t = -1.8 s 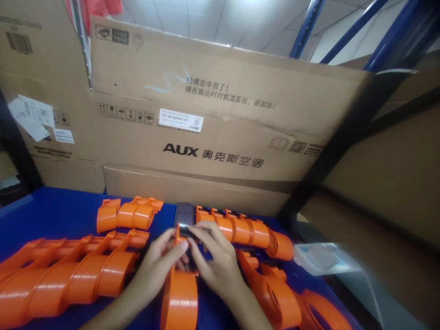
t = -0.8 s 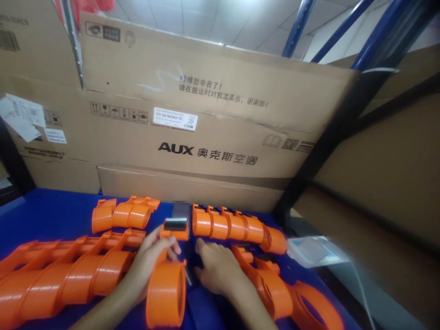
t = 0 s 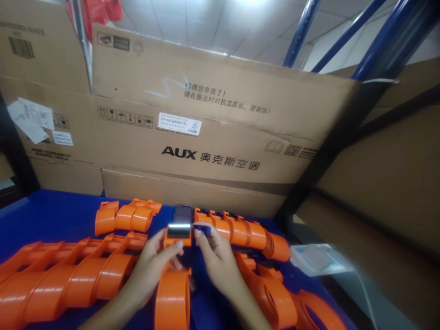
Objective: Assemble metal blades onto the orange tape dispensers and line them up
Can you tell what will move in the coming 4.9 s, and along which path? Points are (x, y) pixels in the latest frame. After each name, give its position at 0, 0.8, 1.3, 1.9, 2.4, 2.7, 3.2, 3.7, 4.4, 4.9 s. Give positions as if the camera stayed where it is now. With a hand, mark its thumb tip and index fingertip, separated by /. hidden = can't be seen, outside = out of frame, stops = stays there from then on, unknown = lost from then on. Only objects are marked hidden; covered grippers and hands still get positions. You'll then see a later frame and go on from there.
orange tape dispenser: (175, 278) (175, 277) (175, 276) (175, 285) (175, 287) (175, 286) (171, 281) (170, 281) (189, 287) (193, 264)
black plastic strip: (179, 233) (179, 232) (179, 233) (186, 239) hidden hidden hidden hidden hidden hidden
small blue plastic clip: (202, 229) (193, 239) (189, 244) (195, 246) (182, 245) (182, 244) (166, 231) (167, 231) (172, 241) (173, 238)
blue plastic guard: hidden hidden hidden hidden hidden hidden hidden hidden (199, 240) (192, 230)
left hand: (183, 238)/(183, 236) (182, 237)/(182, 233) (183, 239)/(183, 234) (188, 247)/(185, 226) (191, 249)/(194, 233) (188, 247)/(190, 230) (171, 234)/(176, 221) (173, 234)/(176, 220) (177, 245)/(183, 230) (179, 239)/(178, 222)
right hand: (198, 230)/(191, 224) (194, 242)/(196, 246) (192, 245)/(196, 253) (202, 234)/(196, 219) (189, 239)/(194, 236) (197, 232)/(192, 229) (202, 313)/(202, 283) (203, 283)/(205, 269) (206, 228)/(201, 242) (199, 234)/(197, 228)

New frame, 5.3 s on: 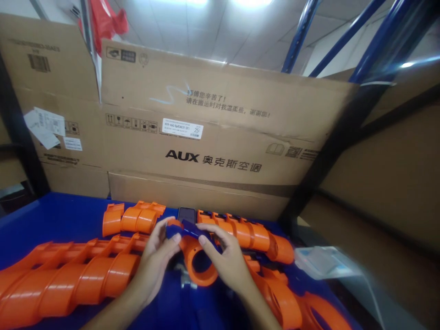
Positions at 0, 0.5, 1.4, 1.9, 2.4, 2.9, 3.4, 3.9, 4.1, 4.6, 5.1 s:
orange tape dispenser: (196, 254) (186, 249) (181, 231) (202, 238) (185, 232) (173, 214) (169, 222) stops
orange tape dispenser: (148, 218) (148, 218) (148, 218) (148, 218) (148, 218) (148, 218) (148, 218) (155, 223) (155, 219) (206, 256) (205, 268)
blue plastic guard: (195, 229) (194, 237) (188, 241) (209, 217) (203, 214) (179, 202) hidden hidden hidden hidden hidden
left hand: (179, 232)/(174, 217) (174, 234)/(169, 211) (175, 233)/(165, 214) (190, 259)/(186, 222) (177, 234)/(173, 212) (177, 209)/(171, 201) (178, 213)/(171, 209) (149, 224)/(163, 208) (147, 227)/(162, 208) (180, 266)/(207, 228) (192, 233)/(194, 223)
right hand: (201, 234)/(198, 225) (194, 248)/(195, 223) (190, 257)/(194, 226) (219, 232)/(212, 216) (221, 226)/(204, 217) (234, 224)/(206, 229) (235, 224)/(206, 228) (238, 224)/(209, 227) (237, 224)/(209, 228) (212, 224)/(205, 219) (206, 225)/(200, 229)

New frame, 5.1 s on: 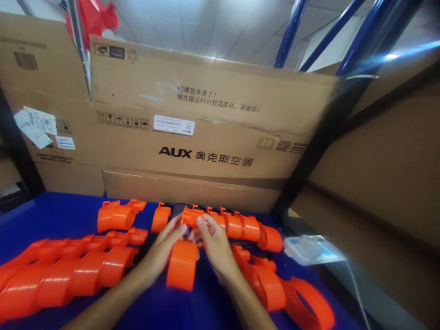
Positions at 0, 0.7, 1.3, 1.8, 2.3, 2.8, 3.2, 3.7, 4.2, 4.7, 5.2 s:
orange tape dispenser: (185, 250) (159, 246) (155, 253) (156, 255) (154, 254) (157, 255) (158, 256) (159, 256) (148, 248) (147, 252) (152, 257)
metal blade: hidden hidden (195, 220) (196, 215) (193, 215) (191, 217) (190, 215) (186, 217) (172, 207) (173, 209) (177, 211)
left hand: (183, 225)/(186, 216) (168, 219)/(165, 223) (170, 222)/(170, 222) (170, 222)/(169, 234) (174, 223)/(174, 232) (177, 225)/(178, 223) (177, 225)/(178, 224) (179, 227)/(182, 221) (167, 219)/(166, 228) (168, 220)/(166, 227) (172, 223)/(171, 218)
right hand: (197, 217)/(192, 221) (189, 264)/(178, 264) (202, 216)/(198, 220) (202, 215)/(201, 217) (199, 218)/(196, 221) (201, 218)/(201, 216) (200, 218)/(200, 219) (198, 221)/(196, 221) (192, 226)/(187, 220) (184, 253)/(174, 249) (187, 245)/(183, 241)

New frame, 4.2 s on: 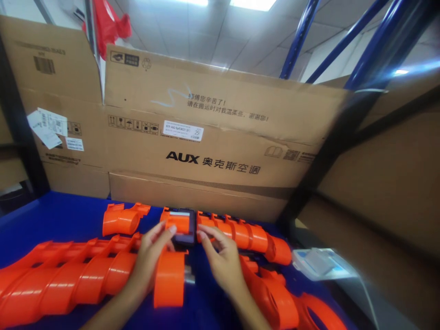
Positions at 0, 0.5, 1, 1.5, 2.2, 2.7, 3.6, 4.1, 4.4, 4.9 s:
orange tape dispenser: (171, 262) (172, 265) (176, 269) (179, 271) (182, 279) (173, 273) (169, 270) (167, 268) (168, 269) (171, 269)
metal blade: (179, 214) (181, 216) (184, 219) (186, 221) (189, 226) (185, 222) (182, 219) stops
black plastic strip: hidden hidden (190, 247) (201, 230) (192, 234) (185, 228) (181, 224) stops
left hand: (175, 226)/(173, 235) (176, 228)/(172, 235) (181, 231)/(178, 225) (184, 235)/(182, 223) (190, 241)/(190, 230) (181, 233)/(180, 239) unknown
right hand: (200, 235)/(194, 228) (190, 262)/(180, 258) (194, 255)/(189, 250) (206, 237)/(204, 226) (199, 240)/(195, 228) (206, 250)/(203, 250) (223, 259)/(222, 258) (217, 262)/(212, 251) (203, 264)/(208, 257) (200, 277)/(200, 259)

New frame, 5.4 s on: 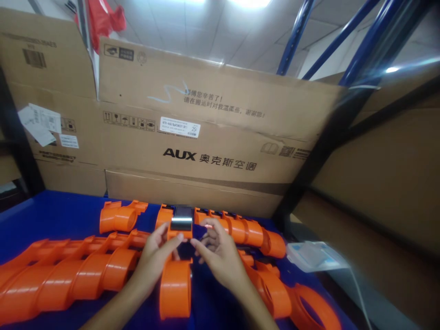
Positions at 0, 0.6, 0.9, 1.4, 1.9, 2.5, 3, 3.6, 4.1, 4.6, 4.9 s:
orange tape dispenser: (176, 270) (178, 273) (178, 273) (177, 276) (176, 275) (175, 276) (174, 279) (179, 291) (181, 292) (179, 292) (173, 280)
black plastic strip: (181, 225) (181, 228) (182, 229) (184, 231) (183, 230) (183, 230) (183, 229) (192, 239) hidden hidden hidden
small blue plastic clip: (204, 237) (199, 233) (197, 240) (194, 242) (192, 240) (191, 241) (189, 249) (199, 249) (188, 247) (187, 247) (172, 231)
left hand: (184, 233)/(182, 227) (184, 233)/(184, 227) (184, 234)/(184, 228) (186, 237)/(185, 229) (186, 237)/(186, 230) (185, 236)/(187, 228) (184, 236)/(185, 236) (194, 251)/(198, 250) (193, 247)/(202, 251) (195, 249)/(200, 246) (175, 229)/(185, 238)
right hand: (194, 238)/(200, 225) (198, 235)/(203, 238) (196, 239)/(197, 245) (194, 243)/(200, 252) (194, 243)/(198, 251) (193, 244)/(197, 250) (197, 242)/(204, 247) (204, 233)/(199, 221) (195, 238)/(199, 236) (199, 235)/(194, 233) (207, 270)/(212, 270)

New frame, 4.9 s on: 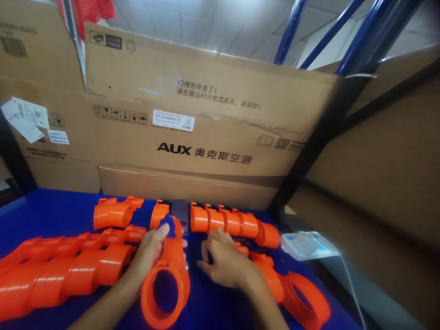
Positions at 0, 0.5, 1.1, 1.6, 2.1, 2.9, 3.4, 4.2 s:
orange tape dispenser: (168, 272) (168, 270) (177, 277) (171, 269) (184, 250) (188, 249) (187, 248) (178, 225)
small blue plastic clip: (167, 225) (168, 225) (177, 238) (163, 230) (167, 228) (170, 229) (169, 230) hidden
blue plastic guard: hidden hidden hidden (190, 232) (195, 221) (190, 226) (192, 229) (187, 236)
left hand: (170, 223)/(181, 232) (170, 222)/(180, 230) (179, 233)/(189, 232) (167, 226)/(187, 224) (168, 228)/(170, 220) (174, 228)/(175, 219) (171, 229)/(167, 212) (174, 229)/(167, 209)
right hand: (202, 262)/(207, 261) (204, 263)/(208, 266) (209, 224)/(212, 232) (194, 223)/(183, 214) (199, 228)/(196, 215) (194, 233)/(191, 217) (193, 237)/(192, 214) (184, 250)/(187, 217)

